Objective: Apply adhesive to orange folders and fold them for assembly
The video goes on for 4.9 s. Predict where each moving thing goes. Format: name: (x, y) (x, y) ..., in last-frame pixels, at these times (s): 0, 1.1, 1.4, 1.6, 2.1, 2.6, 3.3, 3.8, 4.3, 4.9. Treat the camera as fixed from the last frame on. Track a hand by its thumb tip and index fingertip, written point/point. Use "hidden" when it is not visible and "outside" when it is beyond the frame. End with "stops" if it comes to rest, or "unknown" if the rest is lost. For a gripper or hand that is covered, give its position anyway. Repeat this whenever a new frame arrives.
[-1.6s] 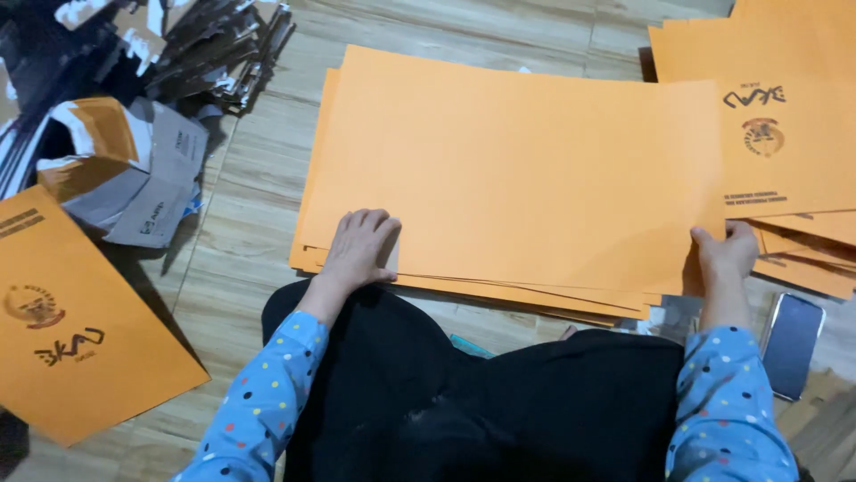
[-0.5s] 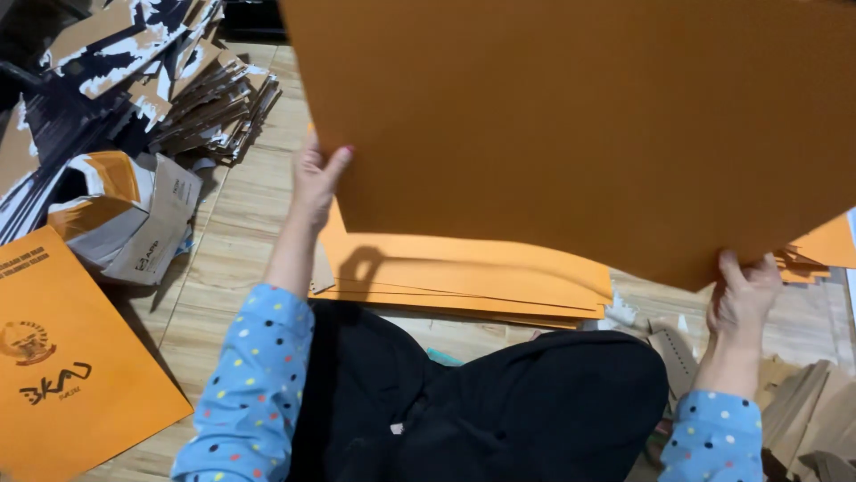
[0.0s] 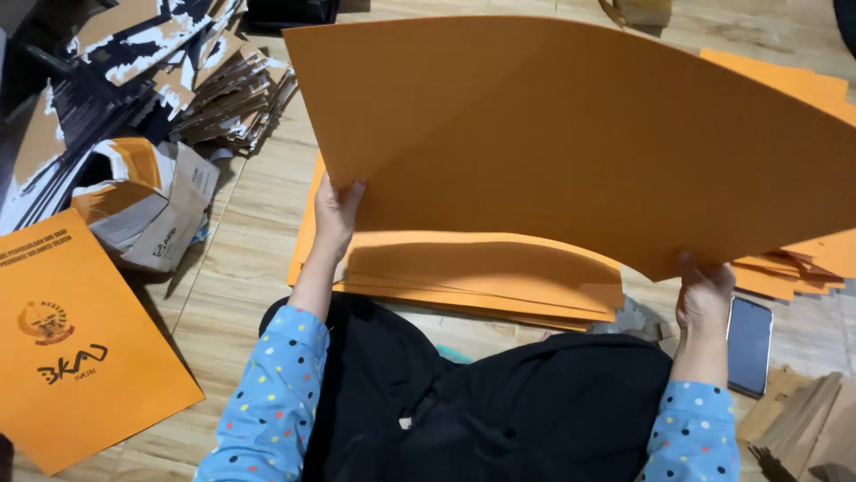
orange printed folder sheet: (562, 141) (528, 203) (519, 199) (519, 200) (511, 214) (523, 205) (547, 130) (551, 160) (521, 155) (525, 160)
left hand: (359, 180)/(355, 165) (408, 220)/(405, 214) (409, 219)/(387, 222) (405, 218)/(389, 223) (375, 218)/(371, 215) (384, 216)/(381, 210) (376, 168)/(371, 157) (362, 205)/(351, 190) (362, 224)/(343, 207) (357, 216)/(345, 201)
right hand: (678, 253)/(692, 235) (592, 189)/(597, 184) (576, 189)/(583, 187) (587, 189)/(593, 184) (657, 248)/(660, 248) (680, 240)/(679, 233) (704, 207)/(714, 201) (676, 242)/(694, 228) (635, 265)/(647, 268) (682, 262)/(685, 252)

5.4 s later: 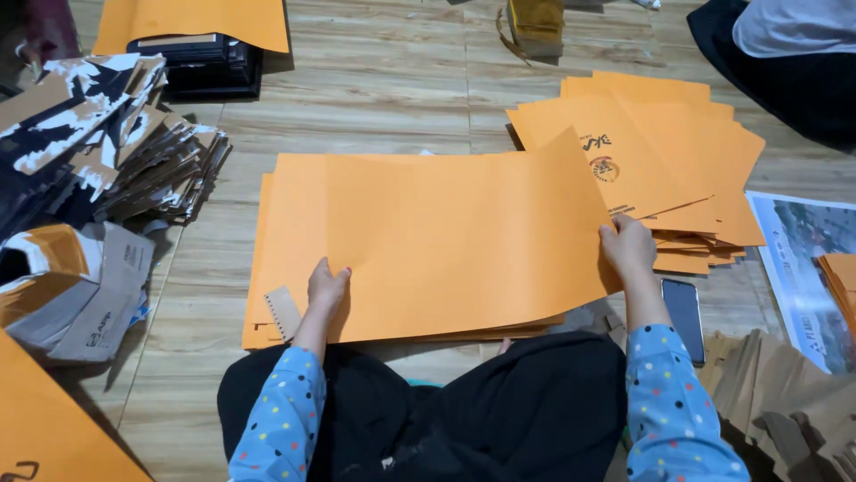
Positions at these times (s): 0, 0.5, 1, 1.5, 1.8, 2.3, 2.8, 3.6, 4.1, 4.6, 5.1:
orange printed folder sheet: (468, 241) (441, 223) (419, 226) (426, 221) (425, 217) stops
small cardboard measuring strip: (284, 312) (284, 312) (284, 312) (284, 312) (284, 312) (284, 312) (295, 310) (363, 299) stops
left hand: (350, 268)/(330, 257) (357, 268)/(335, 262) (362, 252)/(344, 263) (379, 261)/(366, 259) (378, 261)/(363, 256) (347, 263)/(335, 245) (306, 330)/(295, 278) (362, 332)/(355, 272) (360, 329)/(355, 276) (360, 329)/(359, 285) (358, 329)/(359, 285)
right hand: (601, 229)/(608, 226) (431, 258)/(436, 251) (391, 278)/(392, 269) (383, 275)/(392, 266) (403, 260)/(411, 246) (442, 251)/(471, 207) stops

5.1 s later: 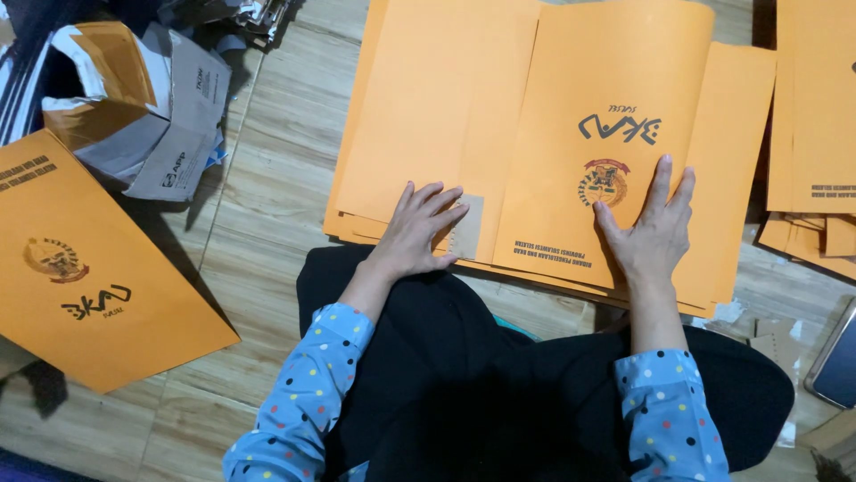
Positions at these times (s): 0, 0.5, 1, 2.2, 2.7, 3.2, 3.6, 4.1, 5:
orange printed folder sheet: (597, 139) (596, 139) (596, 139) (585, 137) stops
left hand: (452, 262)/(466, 210) (451, 262)/(465, 210) (450, 263)/(467, 213) (452, 247)/(466, 219) (452, 247)/(466, 220) (453, 248)/(465, 221) (451, 249)/(462, 223) (453, 248)/(471, 226) (476, 258)/(470, 229)
right hand: (594, 203)/(667, 155) (594, 203)/(667, 156) (593, 203)/(666, 156) (585, 201)/(652, 155) (579, 201)/(648, 154) stops

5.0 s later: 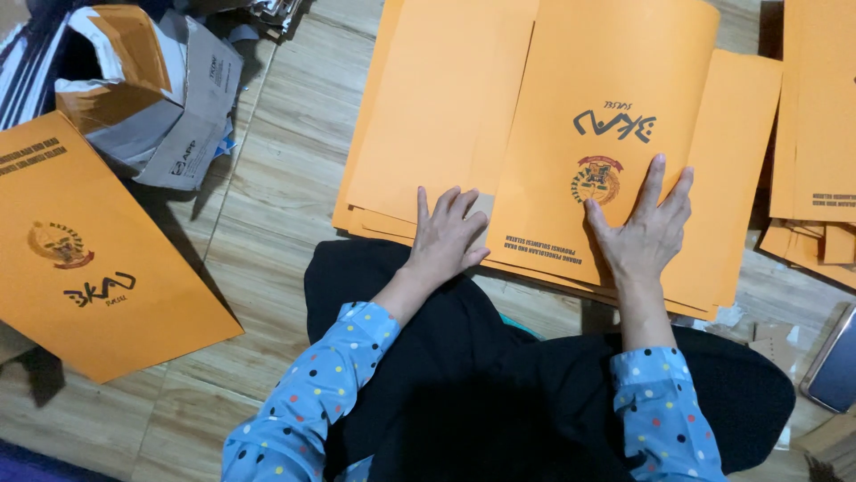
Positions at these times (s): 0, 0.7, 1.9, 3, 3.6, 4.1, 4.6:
left hand: (485, 253)/(480, 225) (484, 253)/(480, 225) (489, 245)/(485, 224) (482, 228)/(488, 230) (484, 250)/(486, 227) stops
right hand: (587, 201)/(662, 156) (586, 203)/(655, 157) (583, 201)/(649, 156) (582, 200)/(646, 158) stops

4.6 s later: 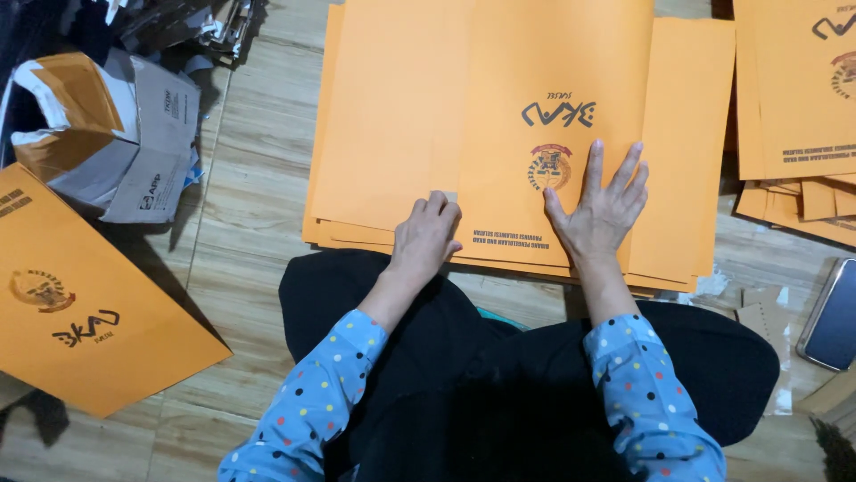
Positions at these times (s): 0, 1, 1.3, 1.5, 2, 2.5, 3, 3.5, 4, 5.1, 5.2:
small cardboard measuring strip: (445, 202) hidden hidden hidden (422, 227) stops
left hand: (459, 249)/(456, 219) (458, 251)/(459, 199) (456, 250)/(458, 199) (451, 243)/(455, 202) (522, 226)/(540, 197) (526, 241)/(556, 190) (527, 239)/(554, 189) (528, 224)/(554, 189) (534, 215)/(554, 190) (534, 255)/(555, 191) (528, 243)/(554, 190)
right hand: (546, 188)/(598, 143) (545, 191)/(596, 144) (545, 190)/(595, 144) (543, 191)/(594, 143) (551, 191)/(595, 144) (603, 266)/(682, 221) (612, 257)/(701, 212) (628, 184)/(726, 147) (639, 90)/(739, 58) (629, 199)/(699, 137) (622, 233)/(692, 171)

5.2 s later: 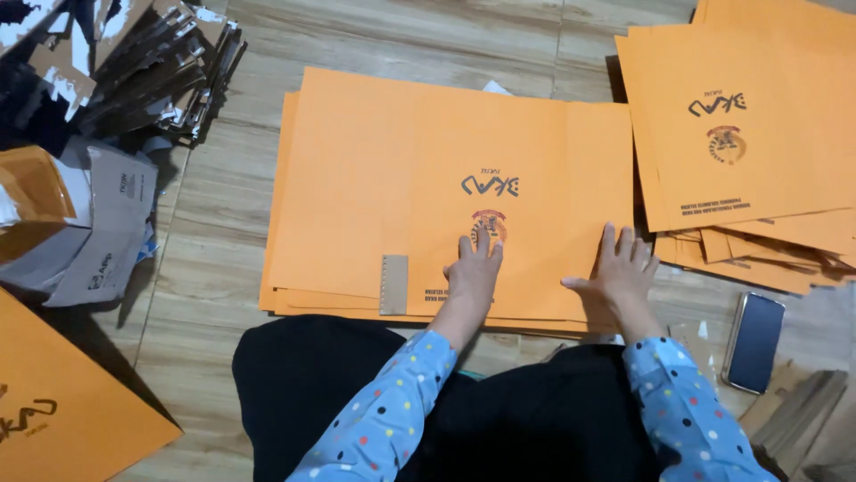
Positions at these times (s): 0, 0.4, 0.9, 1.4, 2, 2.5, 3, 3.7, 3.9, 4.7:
orange printed folder sheet: (484, 205) (484, 202) (487, 217) (463, 207) (458, 213) (458, 213) (458, 213) (458, 213) (458, 213) (457, 203)
teal utility cutter: (469, 375) (469, 375) (469, 375) (469, 375) (469, 375) (469, 375) (469, 375) (464, 351) (456, 341) (546, 318)
left hand: (478, 296)/(498, 247) (481, 271)/(495, 247) (440, 352)/(438, 339) (457, 371)/(436, 361) (511, 394)/(490, 363) (515, 341)/(512, 337) (495, 364)/(487, 358) (494, 382)/(485, 379) (484, 405)/(481, 395) (520, 287)/(527, 273)
right hand: (560, 283)/(612, 225) (562, 325)/(607, 263) (552, 339)/(592, 290) (525, 343)/(516, 322) (538, 394)/(539, 372) (532, 398)/(535, 379) (531, 397)/(534, 378) (502, 380)/(502, 359) (484, 363)/(481, 350) (555, 341)/(559, 321)

